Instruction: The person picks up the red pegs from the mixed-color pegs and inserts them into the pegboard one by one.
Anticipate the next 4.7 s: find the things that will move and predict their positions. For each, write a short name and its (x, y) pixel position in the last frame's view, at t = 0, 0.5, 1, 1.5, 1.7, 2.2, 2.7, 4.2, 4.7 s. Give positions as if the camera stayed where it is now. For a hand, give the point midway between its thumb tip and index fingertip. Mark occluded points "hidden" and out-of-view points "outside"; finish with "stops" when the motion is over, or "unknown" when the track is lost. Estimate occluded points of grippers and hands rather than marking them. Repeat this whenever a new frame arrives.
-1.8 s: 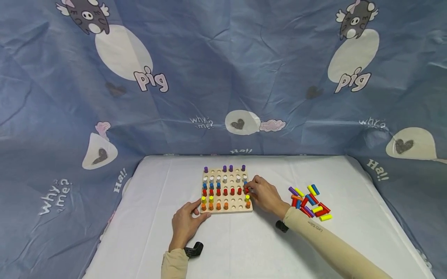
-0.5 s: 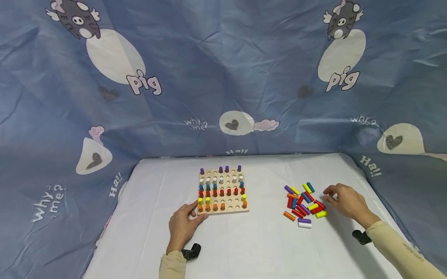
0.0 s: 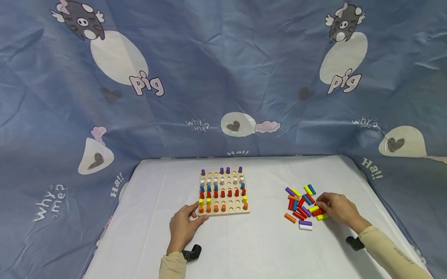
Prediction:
red peg: (321, 206) (320, 206) (318, 205) (317, 200) (313, 192) (276, 170) (234, 168) (204, 176) (203, 176)
right hand: (312, 204) (311, 204) (311, 205) (311, 200) (307, 190) (269, 168) (229, 166) (197, 175) (195, 176)

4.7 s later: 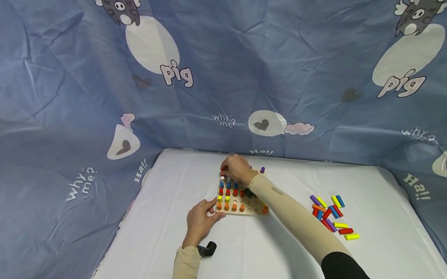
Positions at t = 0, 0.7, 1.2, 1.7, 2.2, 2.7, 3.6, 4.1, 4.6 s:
right hand: (216, 172) (217, 172) (217, 174) (216, 174) (216, 173) (216, 172) (284, 172) (321, 197) (329, 208)

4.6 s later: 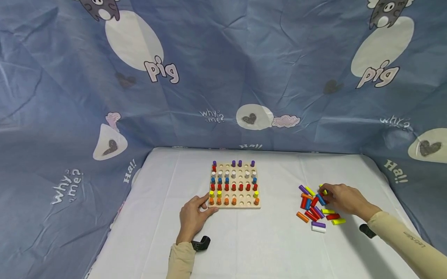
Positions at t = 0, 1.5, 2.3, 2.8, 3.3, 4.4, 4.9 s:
red peg: (325, 198) (323, 190) (291, 171) (265, 162) (243, 161) (221, 169) (220, 168)
right hand: (317, 197) (316, 194) (286, 172) (260, 161) (237, 162) (216, 168) (214, 166)

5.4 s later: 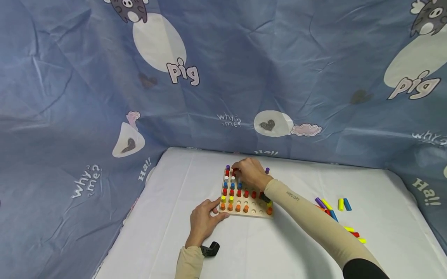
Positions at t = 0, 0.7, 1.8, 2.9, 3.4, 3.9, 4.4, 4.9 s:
right hand: (229, 171) (229, 170) (230, 170) (231, 170) (258, 172) (299, 184) (322, 210) (322, 215)

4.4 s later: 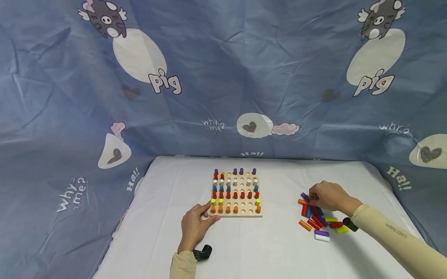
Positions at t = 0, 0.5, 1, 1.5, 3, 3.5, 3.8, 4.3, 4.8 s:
red peg: (314, 210) (313, 207) (309, 207) (309, 204) (255, 173) (241, 171) (234, 173) (230, 176) (232, 176)
right hand: (306, 204) (307, 208) (301, 209) (302, 207) (251, 171) (237, 169) (231, 172) (225, 174) (226, 174)

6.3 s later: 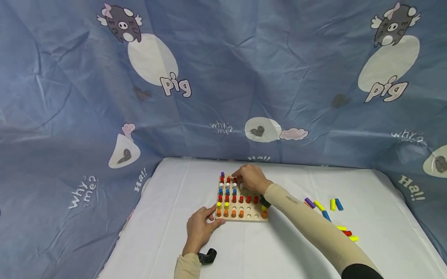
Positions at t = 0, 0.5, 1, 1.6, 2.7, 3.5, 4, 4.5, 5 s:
red peg: (304, 215) (304, 215) (304, 215) (304, 215) (304, 209) (298, 206) (292, 201) (285, 196) (270, 186)
right hand: (231, 177) (239, 174) (261, 178) (295, 200) (296, 214) (291, 212) (287, 202) (279, 194) (265, 184)

